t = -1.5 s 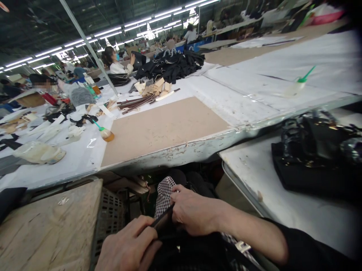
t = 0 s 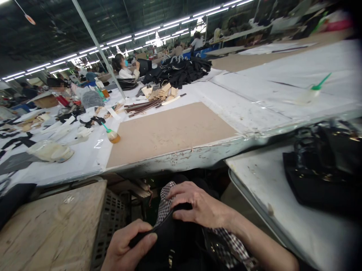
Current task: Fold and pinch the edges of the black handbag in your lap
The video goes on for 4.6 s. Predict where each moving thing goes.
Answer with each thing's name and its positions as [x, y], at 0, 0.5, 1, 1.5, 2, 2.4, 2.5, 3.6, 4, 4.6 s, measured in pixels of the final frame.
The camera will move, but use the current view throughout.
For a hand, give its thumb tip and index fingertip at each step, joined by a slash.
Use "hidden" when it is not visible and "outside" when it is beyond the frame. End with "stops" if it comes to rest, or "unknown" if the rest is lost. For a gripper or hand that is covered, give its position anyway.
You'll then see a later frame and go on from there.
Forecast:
black handbag: [175, 245] [176, 241] [179, 236] [189, 238] [194, 234] [195, 235] [195, 235] [222, 245] [231, 242] [233, 241]
left hand: [154, 234]/[153, 242] [158, 215]/[158, 224] [159, 218]/[152, 228] [182, 216]/[173, 220] [179, 214]/[178, 221] [179, 216]/[176, 225] [179, 216]/[175, 226] [199, 216]/[211, 210] [215, 221]/[215, 215] [218, 228]/[217, 232]
right hand: [175, 217]/[170, 211] [172, 215]/[174, 216] [181, 212]/[177, 209] [192, 219]/[183, 201] [203, 210]/[203, 213] [207, 206]/[211, 209] [207, 206]/[212, 208] [271, 266]/[252, 214] [269, 252]/[256, 219] [267, 245]/[251, 234]

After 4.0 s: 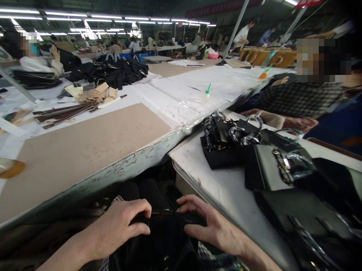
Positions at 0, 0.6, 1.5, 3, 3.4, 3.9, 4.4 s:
black handbag: [161, 242] [161, 242] [154, 246] [147, 239] [149, 239] [147, 242] [148, 236]
left hand: [148, 228]/[148, 222] [148, 237]/[146, 243] [146, 219]/[136, 227] [138, 215]/[128, 225] [143, 214]/[129, 219] [127, 241]/[132, 222] [130, 226]/[128, 229]
right hand: [187, 230]/[179, 204] [186, 225]/[175, 223] [175, 225]/[178, 230] [155, 222]/[168, 227] [157, 224]/[173, 230] [154, 224]/[146, 224] [138, 219]/[135, 218]

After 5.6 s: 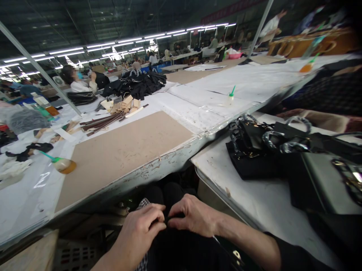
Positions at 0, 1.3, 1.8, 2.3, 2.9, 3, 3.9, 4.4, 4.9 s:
black handbag: [184, 250] [153, 234] [185, 224] [170, 233] [160, 234] [158, 232] [150, 247] [152, 256] [144, 256]
left hand: [162, 223]/[162, 230] [145, 218]/[149, 215] [131, 253]/[140, 220] [134, 256]/[133, 254] [139, 253]/[138, 254] [139, 254]/[137, 251] [130, 250]/[135, 263] [142, 225]/[144, 236] [116, 268]/[121, 250]
right hand: [171, 224]/[177, 231] [162, 228]/[167, 235] unknown

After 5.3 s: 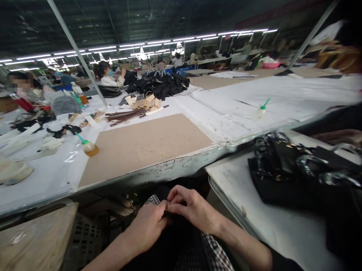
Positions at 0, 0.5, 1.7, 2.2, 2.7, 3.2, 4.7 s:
black handbag: [176, 245] [187, 232] [199, 245] [201, 247] [199, 249] [197, 256] [205, 267]
left hand: [167, 219]/[173, 217] [179, 213]/[182, 217] [185, 218]/[181, 219] [187, 216]/[181, 219] [188, 218]/[188, 226] [187, 224]/[184, 229] [196, 228]/[191, 232]
right hand: [171, 209]/[171, 204] [218, 251]/[220, 206] [225, 242]/[214, 230] [227, 238]/[221, 246] [227, 236]/[228, 257] [190, 232]/[209, 243] [195, 240]/[209, 238]

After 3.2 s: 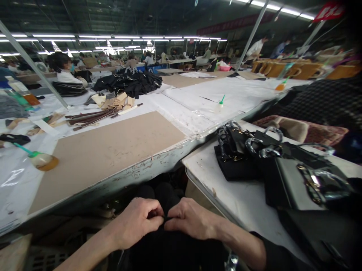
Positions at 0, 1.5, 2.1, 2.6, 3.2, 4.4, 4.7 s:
black handbag: [173, 247] [181, 253] [179, 249] [176, 248] [168, 240] [174, 246] [174, 248]
left hand: [162, 219]/[160, 225] [170, 220]/[166, 225] [169, 219]/[165, 224] [168, 204]/[164, 218] [151, 230]/[154, 225] [154, 220]/[152, 216] [158, 219]/[155, 220]
right hand: [166, 225]/[182, 230] [170, 231]/[184, 225] [204, 234]/[185, 214] [160, 220]/[167, 218] [172, 217]/[169, 217] [163, 223]/[163, 222] [163, 226]/[164, 221]

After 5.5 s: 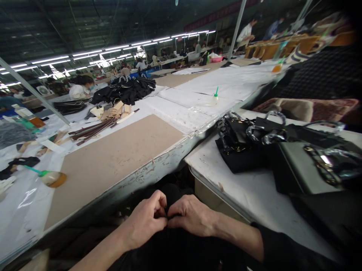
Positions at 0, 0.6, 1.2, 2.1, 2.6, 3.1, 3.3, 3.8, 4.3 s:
black handbag: [184, 248] [181, 242] [182, 247] [189, 245] [189, 244] [190, 246] [190, 246] [193, 247] [191, 245]
left hand: [163, 223]/[165, 212] [154, 226]/[159, 225] [160, 225]/[153, 237] [159, 217]/[162, 220] [161, 213]/[161, 221] [161, 217]/[164, 220] [162, 215]/[163, 220] [161, 215]/[163, 222] [162, 215]/[164, 217]
right hand: [170, 226]/[173, 229] [183, 222]/[165, 214] [165, 228]/[169, 231] [171, 231]/[172, 226] [172, 229]/[171, 224] [172, 229]/[171, 224] [172, 228]/[171, 222] [173, 230]/[174, 226] [170, 228]/[171, 225]

